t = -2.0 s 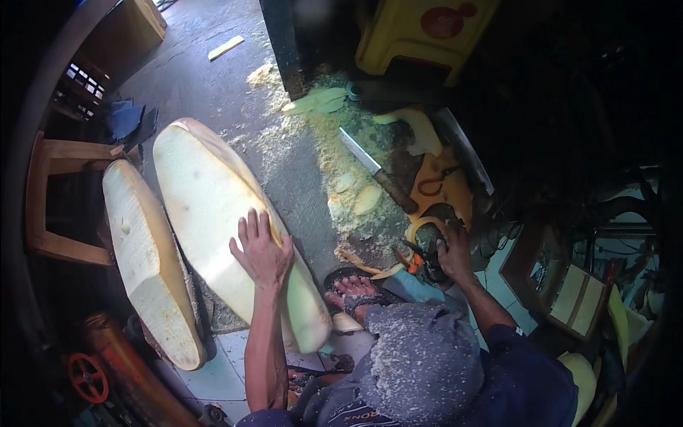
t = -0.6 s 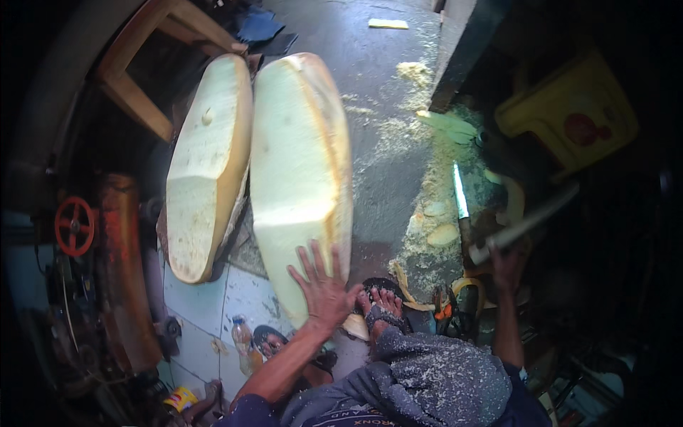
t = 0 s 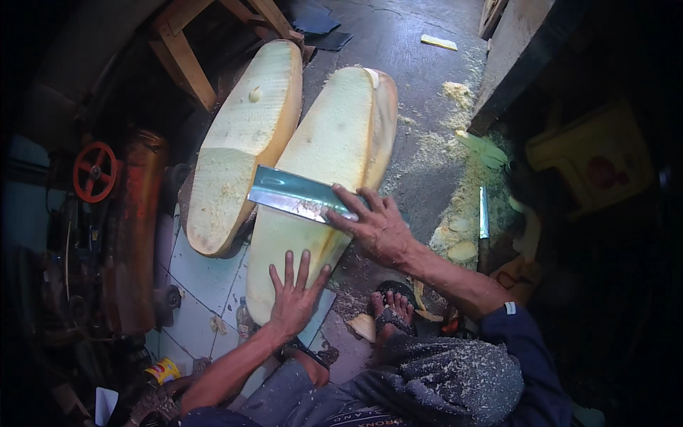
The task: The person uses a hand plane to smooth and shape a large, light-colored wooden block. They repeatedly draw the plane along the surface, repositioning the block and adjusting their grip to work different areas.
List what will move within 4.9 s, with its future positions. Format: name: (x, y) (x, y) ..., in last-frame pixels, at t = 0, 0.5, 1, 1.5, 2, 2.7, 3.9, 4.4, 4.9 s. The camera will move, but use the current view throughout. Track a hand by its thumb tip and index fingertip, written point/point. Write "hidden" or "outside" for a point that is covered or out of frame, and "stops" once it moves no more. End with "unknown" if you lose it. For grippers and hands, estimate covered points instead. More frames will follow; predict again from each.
large pale foam seat block: (320, 187) (326, 192) (327, 196) (325, 196) (329, 199) (302, 225) (293, 209) (295, 205) (288, 204)
long curved metal rasp: (304, 199) (339, 196) (360, 170) (337, 222) (346, 212) (331, 200) (411, 130) (381, 144) (334, 178)
left hand: (308, 293)/(327, 266) (316, 305)/(337, 280) (323, 306)/(341, 279) (318, 310)/(341, 281) (314, 319)/(337, 291) (275, 349)/(297, 324) (216, 356)/(267, 333) (217, 364)/(266, 343) (226, 370)/(260, 350)
right hand: (361, 232)/(334, 216) (384, 239)/(360, 221) (406, 219)/(382, 205) (408, 229)/(375, 220) (405, 220)/(376, 207) (395, 208)/(366, 197) (402, 220)/(383, 182) (402, 229)/(382, 190) (401, 227)/(380, 189)

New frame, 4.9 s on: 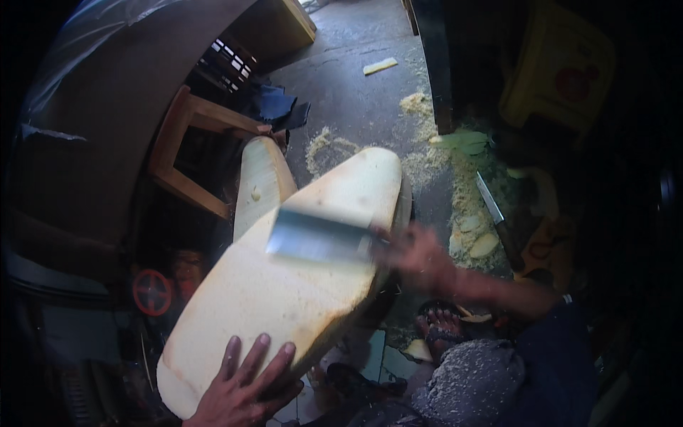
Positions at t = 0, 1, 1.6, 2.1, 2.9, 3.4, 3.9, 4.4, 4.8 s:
large pale foam seat block: (290, 278) (285, 281) (288, 279) (304, 289) stops
long curved metal rasp: (329, 241) (329, 231) (331, 238) (341, 235) (351, 210) (382, 171) (361, 201) (330, 270) (396, 169)
left hand: (275, 403)/(301, 386) (274, 401)/(299, 387) (289, 407)/(309, 389) (312, 422)/(328, 403) (307, 424)/(313, 411) (305, 414)/(309, 407) (299, 421)/(301, 412) stops
right hand: (406, 254)/(370, 233) (408, 242)/(376, 222) (402, 256)/(369, 242) (403, 253)/(380, 237) (398, 274)/(370, 258) (399, 274)/(366, 263) (412, 239)/(392, 218) (405, 258)/(379, 250) (419, 238)/(394, 223)

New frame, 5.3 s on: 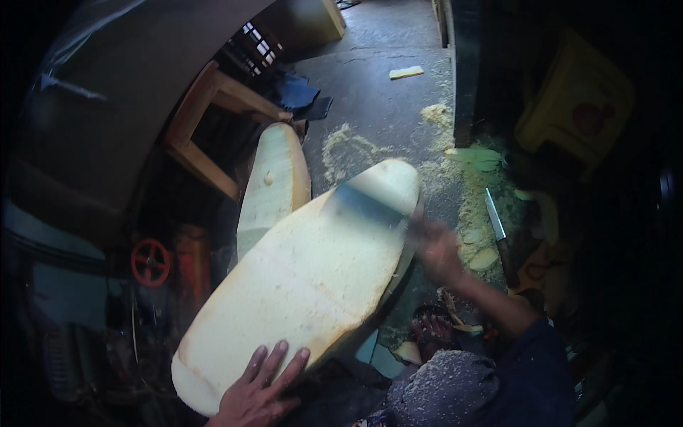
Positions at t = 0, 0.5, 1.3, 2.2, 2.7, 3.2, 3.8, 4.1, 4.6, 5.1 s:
large pale foam seat block: (304, 281) (293, 303) (349, 298) (351, 303) (355, 298) (356, 298) (352, 302) (347, 307) (347, 308) (353, 300)
long curved metal rasp: (371, 212) (353, 191) (369, 250) (366, 231) (357, 233) (398, 183) (408, 180) (403, 178) (366, 200) (339, 240)
left hand: (291, 414)/(300, 398) (217, 303)/(214, 274) (272, 348)/(277, 343) (294, 362)/(294, 347) (298, 361)/(296, 345) (302, 360)/(294, 349) (299, 363)/(288, 352) stops
right hand: (421, 248)/(400, 229) (378, 239)/(377, 212) (362, 254)/(357, 223) (368, 224)/(373, 204) (369, 227)/(361, 203) (372, 221)/(369, 200) (374, 217)/(375, 206) (377, 210)/(391, 195) (343, 244)/(340, 229) (345, 222)/(349, 200)

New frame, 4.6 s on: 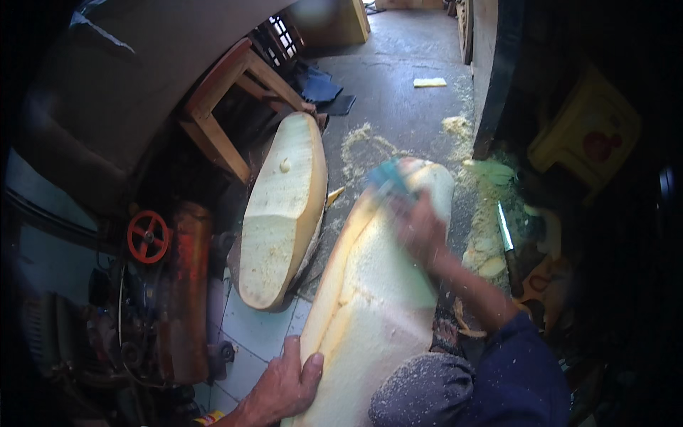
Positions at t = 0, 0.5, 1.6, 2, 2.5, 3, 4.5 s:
long curved metal rasp: (399, 193) (367, 230) (428, 169) (400, 189) (418, 182) (375, 257) (375, 271)
right hand: (372, 235)/(367, 220) (376, 212)/(380, 192) (396, 209)/(401, 201) (391, 213)/(398, 193) (399, 211)/(398, 192) (389, 236)/(383, 211) (407, 221)/(412, 199)

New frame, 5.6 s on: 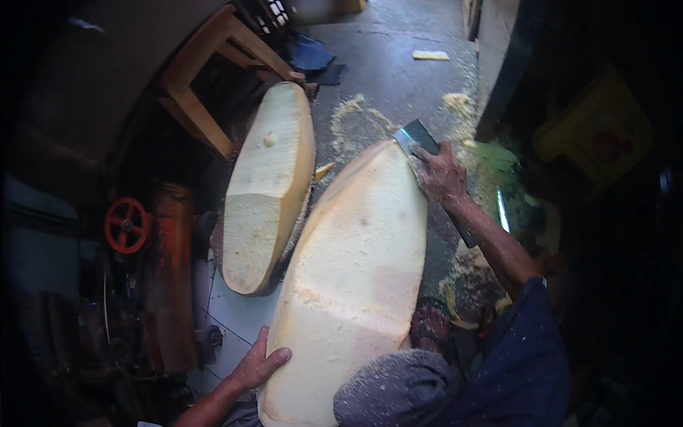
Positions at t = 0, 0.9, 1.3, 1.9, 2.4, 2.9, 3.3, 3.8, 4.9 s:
large pale foam seat block: (350, 283) (338, 282) (334, 280) (336, 282) (336, 280) (341, 280) (343, 278) (344, 282) (349, 282)
long curved metal rasp: (429, 158) (410, 233) (409, 259) (398, 295) (416, 232) (422, 219) (390, 243) (408, 219) (361, 284)
left hand: (289, 351)/(278, 330) (261, 354)/(267, 341) (258, 353)/(266, 343) (258, 352)/(266, 342) (259, 350)/(265, 338) (266, 352)/(269, 336) (274, 356)/(273, 334) (278, 356)/(276, 335) (284, 356)/(279, 334)
right hand: (397, 207)/(387, 185) (408, 262)/(402, 243) (410, 286)/(400, 270) (410, 283)/(399, 268) (406, 270)/(398, 253) (408, 258)/(398, 241) (388, 265)/(379, 249) (392, 259)/(393, 237) (368, 274)/(356, 256)

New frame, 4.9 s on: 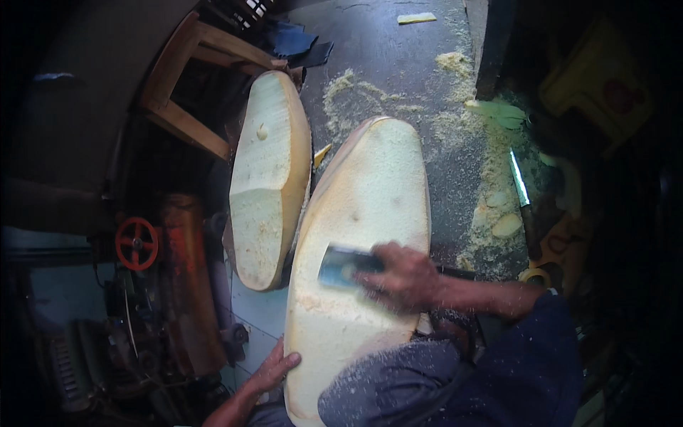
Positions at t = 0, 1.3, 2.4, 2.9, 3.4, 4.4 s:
large pale foam seat block: (360, 267) (354, 266) (381, 202) (372, 206) (347, 222) (370, 210)
long curved metal rasp: (368, 270) (368, 226) (517, 170) stops
left hand: (298, 350)/(296, 327) (304, 349)/(298, 326) (372, 261)/(345, 255) (359, 277)/(344, 276) (360, 207)/(328, 176) (287, 356)/(319, 362)
right hand: (375, 258)/(359, 241) (369, 261)/(352, 241) (447, 180)/(451, 150) (430, 211)/(438, 199) (471, 253)/(472, 245) (496, 348)/(495, 317)

